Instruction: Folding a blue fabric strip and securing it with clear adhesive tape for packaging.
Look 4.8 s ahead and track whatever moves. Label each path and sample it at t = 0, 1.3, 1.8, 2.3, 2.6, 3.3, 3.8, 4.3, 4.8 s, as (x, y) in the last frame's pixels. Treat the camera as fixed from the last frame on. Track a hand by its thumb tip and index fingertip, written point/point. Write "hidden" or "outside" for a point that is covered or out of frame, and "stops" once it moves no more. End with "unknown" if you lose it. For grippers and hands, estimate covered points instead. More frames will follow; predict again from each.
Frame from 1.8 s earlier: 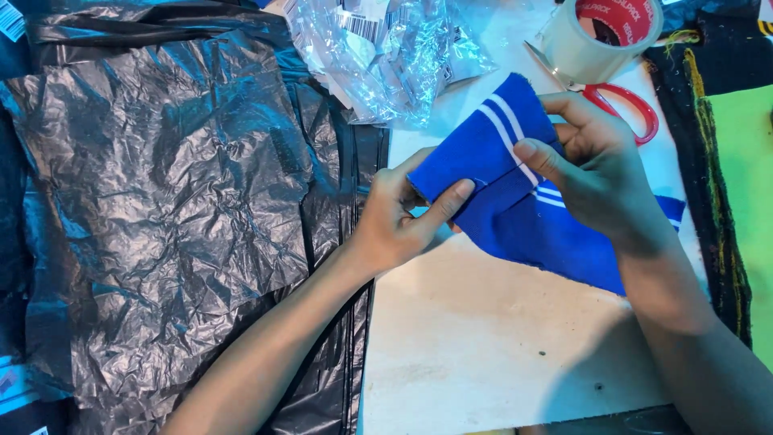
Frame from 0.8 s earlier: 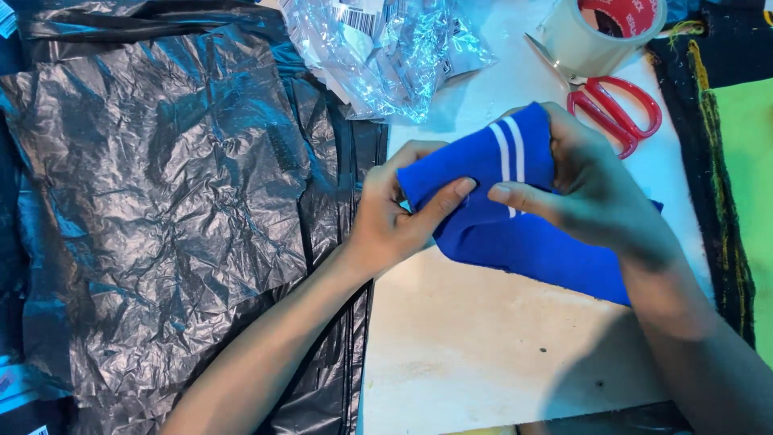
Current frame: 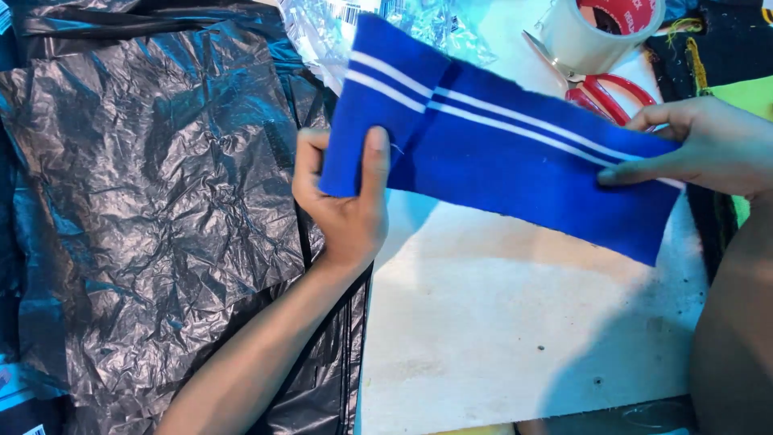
blue fabric strip with white stripes: (471, 139) (501, 165) (492, 154) (495, 155) (495, 163) (484, 173) (466, 183) (475, 197) (468, 183)
left hand: (371, 140)/(351, 160) (456, 191)/(464, 128) (469, 195)/(459, 152) (471, 197)/(467, 128) (462, 198)/(471, 144) (433, 158)/(413, 111) (407, 141)/(390, 104) (438, 155)/(439, 116) (438, 158)/(438, 115)
right hand: (611, 172)/(605, 146) (472, 193)/(483, 157) (482, 172)/(493, 138) (488, 175)/(497, 135) (476, 190)/(534, 88) (502, 154)/(485, 136) (482, 284)/(458, 233) (516, 188)/(493, 139) (526, 163)/(505, 119)

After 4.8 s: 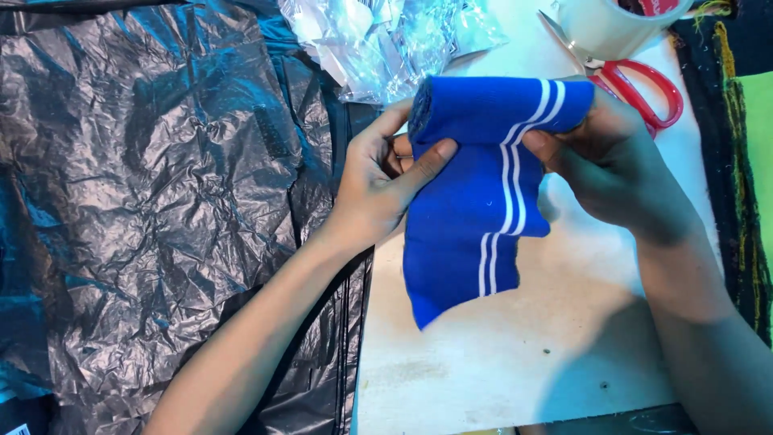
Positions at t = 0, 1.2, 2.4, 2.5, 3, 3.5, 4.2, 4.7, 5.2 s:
blue fabric strip with white stripes: (477, 175) (478, 190) (480, 176) (480, 176) (477, 189) (480, 188) (482, 171) (472, 151) (461, 142)
left hand: (446, 147)/(447, 100) (465, 169)/(449, 126) (468, 163)/(457, 111) (469, 166)/(458, 106) (416, 163)/(457, 123) (449, 178)/(459, 115) (464, 162)/(450, 103) (438, 143)/(416, 86) (428, 141)/(407, 92)
right hand: (541, 155)/(520, 106) (541, 131)/(513, 114) (503, 172)/(501, 107) (505, 165)/(504, 106) (521, 158)/(501, 116) (595, 149)/(508, 83) (530, 174)/(522, 109) (505, 191)/(504, 92) (571, 154)/(526, 97)

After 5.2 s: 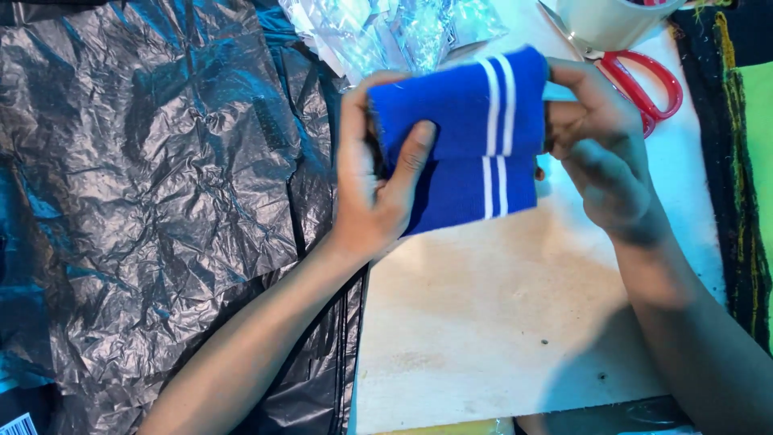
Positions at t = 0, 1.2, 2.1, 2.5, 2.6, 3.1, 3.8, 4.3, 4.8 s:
blue fabric strip with white stripes: (459, 135) (467, 165) (499, 139) (496, 174) (497, 182) (491, 202) (494, 209) (483, 213) (485, 205)
left hand: (425, 133)/(405, 84) (397, 136)/(439, 139) (494, 201)/(485, 170) (488, 222)/(487, 172) (488, 220)/(490, 173) (481, 219)/(481, 199) (478, 231)/(492, 177) (485, 232)/(482, 205) (483, 233)/(481, 186)
right hand: (569, 146)/(524, 90) (569, 169)/(516, 134) (566, 138)/(563, 71) (559, 159)/(533, 141) (561, 172)/(534, 150) (452, 231)/(482, 180) (460, 237)/(459, 182) (462, 240)/(482, 184) (453, 229)/(473, 178)

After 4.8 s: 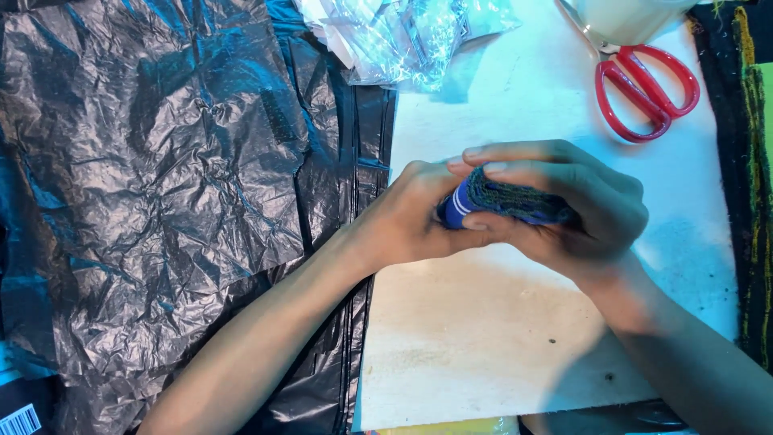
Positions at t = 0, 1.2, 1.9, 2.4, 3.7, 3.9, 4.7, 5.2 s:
blue fabric strip with white stripes: (498, 201) (477, 191) (495, 213) (492, 208) (501, 147) (501, 144) (509, 161) (514, 127)
left hand: (494, 229)/(493, 182) (486, 215)/(488, 186) (490, 225)/(509, 194) (487, 220)/(507, 195) (499, 217)/(503, 167) (498, 220)/(501, 162) (479, 178)/(486, 127) (432, 145)/(434, 90)
right hand: (465, 224)/(488, 172) (460, 245)/(470, 204) (523, 248)/(496, 182) (519, 215)/(522, 173) (567, 121)/(552, 155) (512, 153)/(517, 165) (628, 163)/(549, 114) (552, 131)/(532, 92)

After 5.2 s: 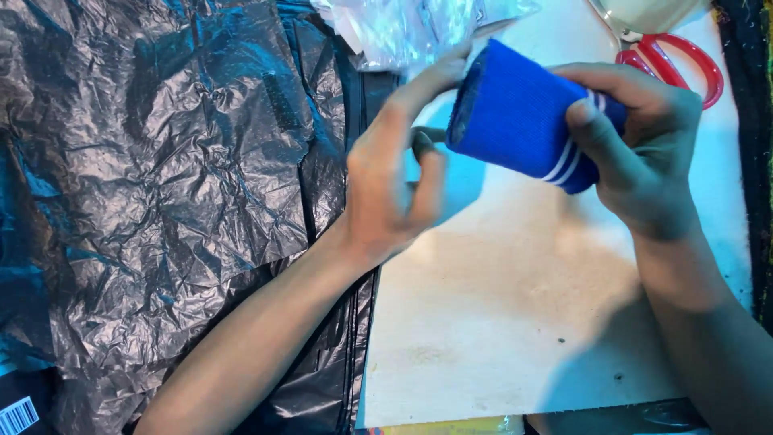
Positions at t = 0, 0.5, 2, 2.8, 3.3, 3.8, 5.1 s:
blue fabric strip with white stripes: (529, 118) (514, 153) (507, 171) (514, 172) (522, 183) stops
roll of clear tape with red core: (646, 10) (646, 10) (646, 10) (662, 28) (546, 101) (541, 95) (523, 82)
left hand: (444, 137)/(449, 77) (501, 165)/(492, 112) (501, 162)/(481, 120) (489, 166)/(506, 106) (510, 202)/(501, 116) (498, 193)/(499, 152) (482, 193)/(502, 153)
right hand: (571, 123)/(549, 82) (523, 174)/(527, 111) (527, 146)/(513, 123) (640, 32)/(685, 9) (554, 157)/(566, 129) (535, 185)/(545, 136) (579, 144)/(599, 110)

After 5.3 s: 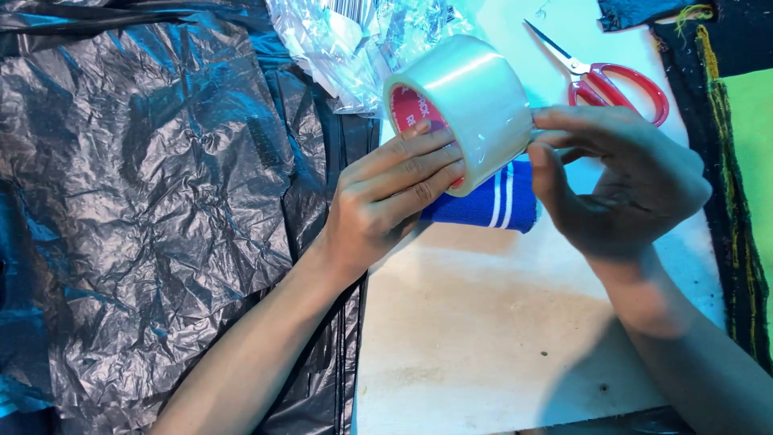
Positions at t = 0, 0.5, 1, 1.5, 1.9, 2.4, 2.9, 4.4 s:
roll of clear tape with red core: (458, 115) (471, 114) (476, 122) (483, 121) (468, 115) (469, 118) (460, 114) (454, 111)
left hand: (456, 200)/(465, 172) (455, 203)/(471, 171) (452, 194)/(469, 168) (452, 189)/(472, 171) (443, 180)/(460, 157) (455, 183)/(466, 162) (446, 180)/(460, 147) (457, 197)/(460, 182)
right hand: (533, 150)/(551, 124) (549, 136)/(552, 120) (553, 116)/(553, 123) (617, 117)/(593, 102) (588, 116)/(590, 81) (575, 115)/(575, 110) (559, 125)/(549, 104) (474, 205)/(491, 171)

